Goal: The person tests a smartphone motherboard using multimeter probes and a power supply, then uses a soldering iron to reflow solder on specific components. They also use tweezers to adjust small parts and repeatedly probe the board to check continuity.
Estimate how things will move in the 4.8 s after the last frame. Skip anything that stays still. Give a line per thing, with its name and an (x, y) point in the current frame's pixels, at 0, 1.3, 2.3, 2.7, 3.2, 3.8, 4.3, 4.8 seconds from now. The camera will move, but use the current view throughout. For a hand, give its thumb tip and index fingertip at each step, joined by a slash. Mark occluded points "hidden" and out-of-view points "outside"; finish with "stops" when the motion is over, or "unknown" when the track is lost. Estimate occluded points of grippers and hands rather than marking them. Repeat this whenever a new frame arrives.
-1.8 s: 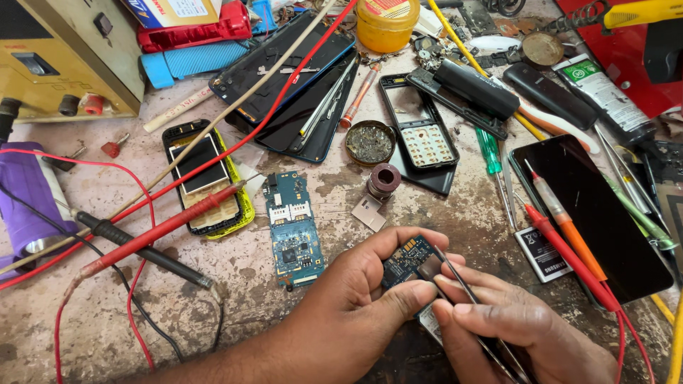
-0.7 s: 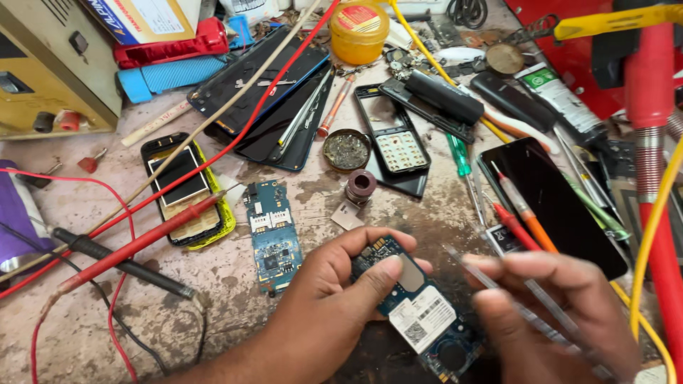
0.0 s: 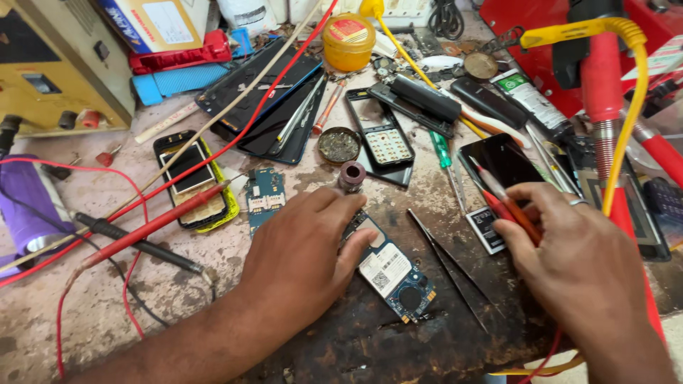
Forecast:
red test probe: (502, 211) (300, 284) (301, 271) (303, 271) (302, 274) (302, 277) stops
orange test probe with indicator light: (510, 206) (444, 212) (429, 229) stops
left hand: (369, 234)/(358, 199) (347, 278)/(337, 256) (333, 280)/(336, 253) (334, 278)/(335, 255) (334, 279)/(337, 254) (326, 286)/(335, 256) stops
right hand: (498, 223)/(519, 198) (431, 220)/(415, 195) (402, 238)/(391, 222) stops

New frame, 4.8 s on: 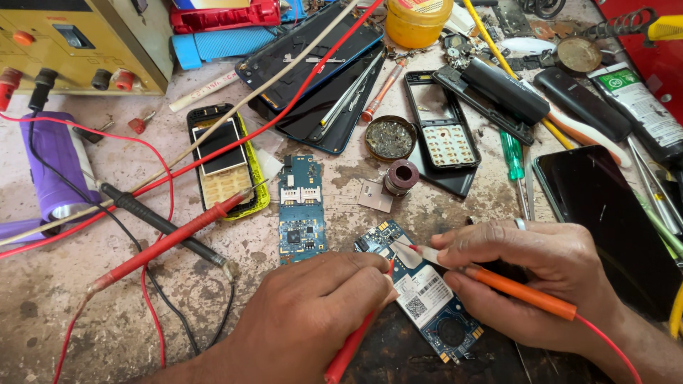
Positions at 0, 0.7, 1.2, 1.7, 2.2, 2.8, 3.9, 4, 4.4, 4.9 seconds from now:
blue phone motherboard with white label: (418, 291) (418, 291) (418, 291) (418, 291) (418, 291) (418, 291) (418, 291) (418, 291) (439, 278) (387, 204)
red test probe: (353, 341) (354, 341) (351, 323) (353, 317) (353, 317) (356, 317) (313, 252) (314, 247) (300, 290) (300, 290)
orange test probe with indicator light: (498, 282) (493, 280) (491, 278) (485, 278) (485, 278) (487, 281) (545, 205) (539, 241) stops
left hand: (368, 322)/(380, 286) (367, 321)/(381, 288) (390, 302)/(371, 290) (396, 301)/(379, 285) (395, 301)/(376, 286) (396, 300)/(382, 282) (276, 244)/(332, 198) (268, 240)/(337, 182) (285, 229)/(339, 163) (421, 263)/(423, 206)
right hand: (454, 277)/(448, 255) (455, 279)/(448, 258) (453, 279)/(447, 258) (454, 280)/(451, 260) (452, 281)/(451, 264) (453, 282)/(451, 262) (588, 202)/(557, 178) (524, 252)/(522, 213) (440, 321)/(463, 271) (671, 134)/outside

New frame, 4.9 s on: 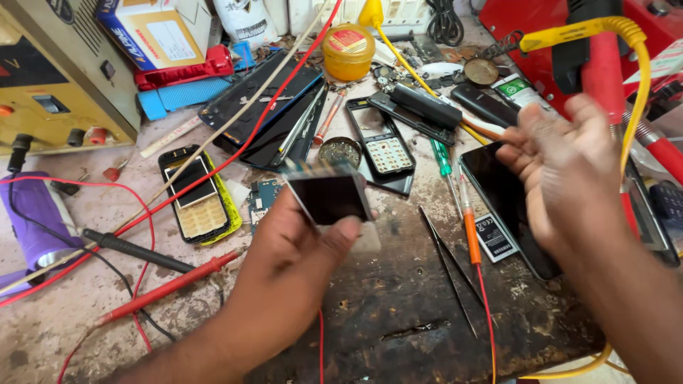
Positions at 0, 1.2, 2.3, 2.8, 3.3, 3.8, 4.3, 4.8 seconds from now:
blue phone motherboard with white label: (329, 196) (322, 214) (315, 219) (314, 218) (316, 219) stops
yellow soldering iron: (563, 34) (438, 92) (531, 309) (535, 320) (531, 321) (520, 315) stops
left hand: (357, 233)/(353, 191) (339, 248)/(342, 197) (323, 257)/(336, 206) (325, 253)/(341, 201) (323, 254)/(342, 204) (324, 253)/(345, 204) stops
right hand: (528, 115)/(557, 96) (439, 81)/(443, 84) (548, 302)/(531, 304) (539, 326)/(522, 320) (531, 326)/(523, 314) (536, 330)/(527, 313) (540, 329)/(532, 308) (531, 325)/(527, 310)

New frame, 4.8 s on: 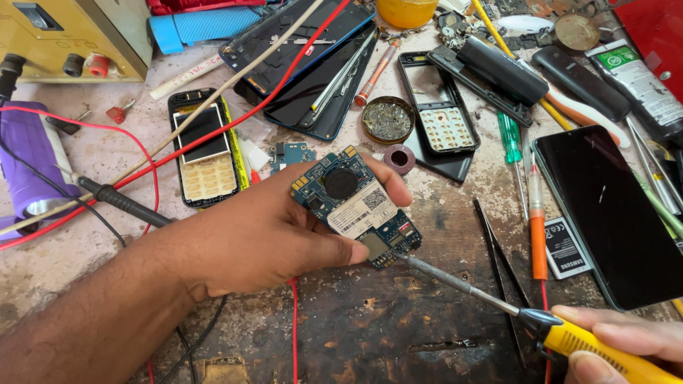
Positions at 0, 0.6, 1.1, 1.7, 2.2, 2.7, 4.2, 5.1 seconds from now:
yellow soldering iron: (566, 336) (573, 322) (579, 324) (574, 320) (572, 320) (573, 320) (571, 316) (569, 313)
right hand: (581, 353)/(579, 336) (597, 325)/(586, 311) (598, 327)/(576, 309) (589, 323)/(568, 306) (590, 326)/(565, 308) (591, 325)/(573, 308) (603, 319)/(607, 299) (611, 315)/(608, 299)

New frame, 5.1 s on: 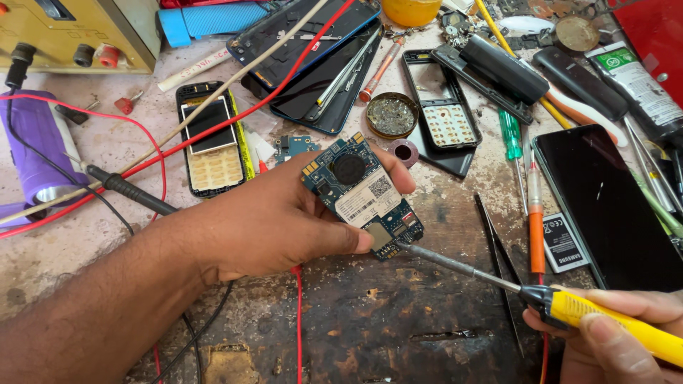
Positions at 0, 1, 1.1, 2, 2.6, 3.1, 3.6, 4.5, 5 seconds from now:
blue phone motherboard with white label: (363, 196) (361, 173) (365, 173) (372, 181) (368, 179) (367, 175) (368, 176) stops
yellow soldering iron: (569, 307) (655, 344) (653, 329) (620, 126) (571, 116) (559, 312) (553, 305) (554, 306) (555, 318)
left hand: (368, 248)/(402, 189) (368, 208)/(372, 173) (366, 200)/(361, 178) (374, 212)/(373, 174) (370, 211)/(369, 172) (367, 209)/(358, 177) (369, 211)/(362, 176) (370, 211)/(368, 163) (365, 208)/(373, 168)
right hand: (610, 308)/(607, 293) (636, 315)/(631, 300) (631, 311)/(624, 297) (605, 134)/(623, 121) (567, 146)/(582, 129) (566, 303)/(546, 296) (567, 304)/(559, 292) (569, 302)/(561, 293) (578, 320)/(564, 310)

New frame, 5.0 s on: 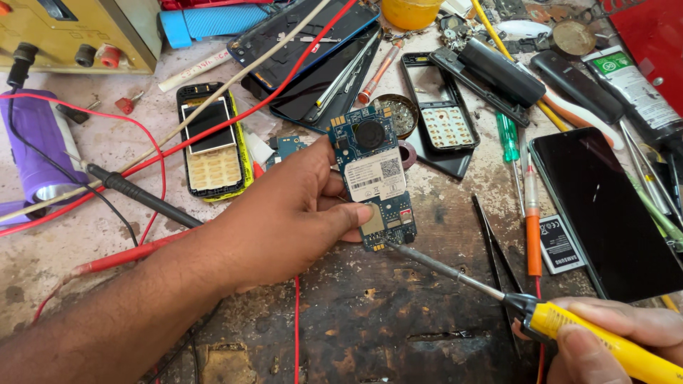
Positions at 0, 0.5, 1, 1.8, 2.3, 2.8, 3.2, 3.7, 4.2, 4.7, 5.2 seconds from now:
blue phone motherboard with white label: (372, 179) (372, 179) (372, 179) (373, 179) (368, 184) (377, 191) (373, 189) (380, 188) (381, 186) (384, 188) (390, 189)
yellow soldering iron: (551, 319) (542, 314) (541, 312) (579, 312) outside outside outside outside outside stops
left hand: (366, 209)/(373, 170) (367, 210)/(374, 162) (366, 209)/(371, 169) (373, 210)/(372, 170) (371, 218)/(377, 171) (375, 227)/(379, 187) (372, 223)/(372, 188) (378, 222)/(383, 177) (386, 219)/(388, 179) (390, 219)/(376, 190) (391, 213)/(392, 178)
right hand: (574, 321)/(560, 311) (569, 318)/(564, 305) (569, 312)/(560, 301) (609, 298)/(584, 289) (679, 308)/(638, 288) outside outside (624, 38)/(661, 14) (647, 135)/(654, 105) outside (589, 204)/(591, 185)

